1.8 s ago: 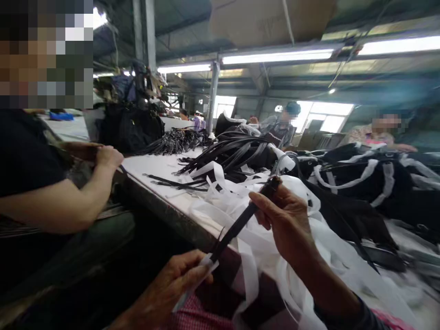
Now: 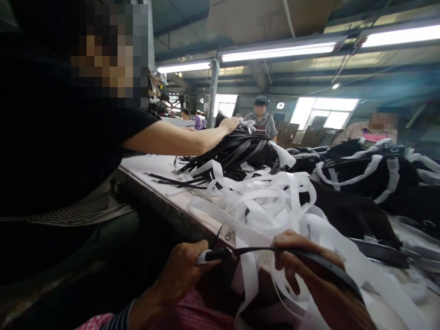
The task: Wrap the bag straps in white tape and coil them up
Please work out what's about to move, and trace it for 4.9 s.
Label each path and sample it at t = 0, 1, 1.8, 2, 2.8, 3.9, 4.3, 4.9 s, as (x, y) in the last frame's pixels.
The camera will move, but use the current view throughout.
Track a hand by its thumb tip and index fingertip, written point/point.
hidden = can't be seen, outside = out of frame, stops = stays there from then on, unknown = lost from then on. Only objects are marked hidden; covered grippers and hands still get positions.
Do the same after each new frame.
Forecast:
black bag strap with metal clasp: (278, 249) (292, 215) (316, 230) (311, 226) (306, 227) (327, 249) (310, 236) (315, 228)
white tape sleeve: (202, 258) (221, 244) (208, 287) (208, 289) (230, 253) (215, 288) (217, 284) (249, 254)
left hand: (219, 258)/(199, 267) (236, 246)/(232, 250) (241, 276)/(245, 289) (244, 284)/(246, 287) (247, 253)/(242, 246) (245, 280)/(249, 272) (251, 277)/(251, 273) (267, 260)/(257, 274)
right hand: (284, 257)/(276, 250) (277, 209)/(292, 233) (307, 245)/(302, 228) unknown

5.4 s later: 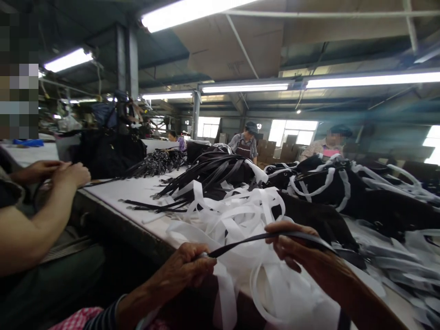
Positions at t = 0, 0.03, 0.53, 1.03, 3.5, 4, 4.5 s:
black bag strap with metal clasp: (272, 235) (270, 232) (248, 189) (217, 169) (218, 96) (233, 32) (236, 58)
white tape sleeve: (203, 257) (202, 257) (173, 287) (153, 256) (158, 191) (170, 174) (181, 173)
left hand: (221, 259)/(211, 275) (221, 258)/(212, 275) (198, 244)/(200, 259) (198, 176)/(195, 187) (202, 105)/(191, 115) (213, 57)/(213, 61) (226, 66)/(223, 69)
right hand: (276, 236)/(265, 230) (279, 231)/(269, 227) (249, 172)/(254, 186) (223, 162)/(218, 162) (240, 53)/(246, 67) unknown

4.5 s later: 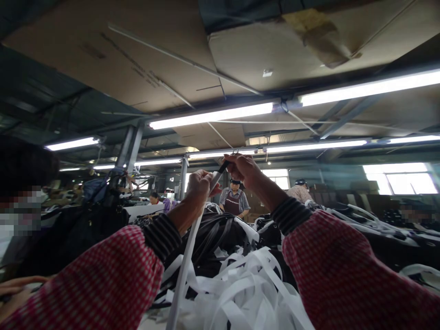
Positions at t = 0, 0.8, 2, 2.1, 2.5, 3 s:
black bag strap with metal clasp: (220, 171) (218, 192) (216, 263) (216, 264) (217, 274) (219, 286)
white tape sleeve: (188, 252) (201, 257) (216, 263) (216, 264) (217, 274) (219, 286)
left hand: (215, 174)/(214, 177) (230, 174)/(225, 172) (209, 250)/(204, 249) (211, 251)/(205, 250) (198, 265)/(196, 268) (190, 280)/(183, 294)

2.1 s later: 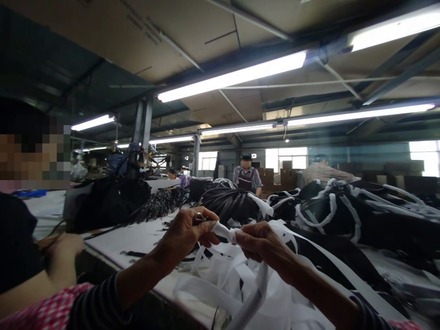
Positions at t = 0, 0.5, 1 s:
black bag strap with metal clasp: (230, 235) (231, 244) (233, 255)
white tape sleeve: (230, 235) (231, 244) (233, 255)
left hand: (224, 223)/(218, 221) (212, 234)/(209, 236) (204, 247)/(198, 258)
right hand: (233, 231)/(241, 252) (240, 240)/(258, 259) (242, 253)/(263, 270)

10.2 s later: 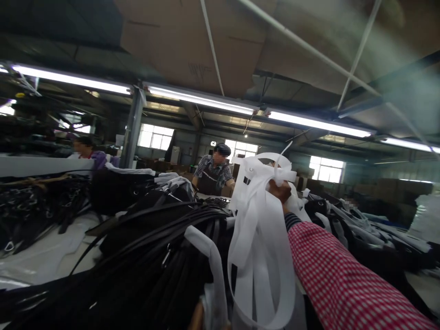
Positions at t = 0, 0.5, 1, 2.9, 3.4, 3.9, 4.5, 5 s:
bunch of white tape strips: (263, 225) (254, 229) (247, 233) (265, 255) stops

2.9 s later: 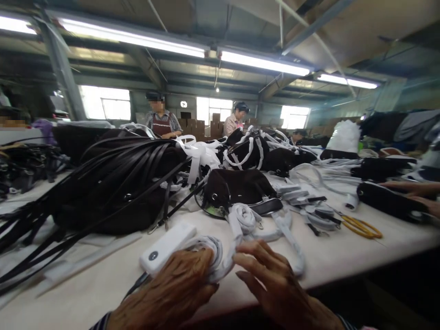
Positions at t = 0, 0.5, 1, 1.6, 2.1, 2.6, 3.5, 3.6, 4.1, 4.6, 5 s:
black bag strap with metal clasp: (214, 257) (225, 263) (221, 247) (213, 249) (218, 248) (223, 252) (218, 253) (218, 257) (217, 264) (216, 264) (216, 260)
white tape sleeve: (214, 257) (225, 263) (221, 247) (213, 249) (218, 248) (223, 252) (218, 253) (218, 257) (217, 264) (216, 264) (216, 260)
left hand: (202, 283)/(208, 271) (212, 282)/(218, 285) (197, 269)/(222, 253) (207, 234)/(207, 234) (216, 247)/(220, 228) (208, 260)/(222, 240) (213, 243)/(214, 236) (212, 242)/(213, 235) (209, 251)/(214, 247) (210, 243)/(210, 245) (209, 246)/(209, 245)
right hand: (242, 270)/(231, 263) (240, 262)/(242, 266) (222, 271)/(227, 258) (220, 269)/(226, 261) (222, 270)/(222, 259) (223, 269)/(219, 243) (223, 249)/(218, 238) (221, 241)/(219, 238) (223, 246)/(220, 248) (217, 248)/(214, 249) (236, 297)/(235, 284)

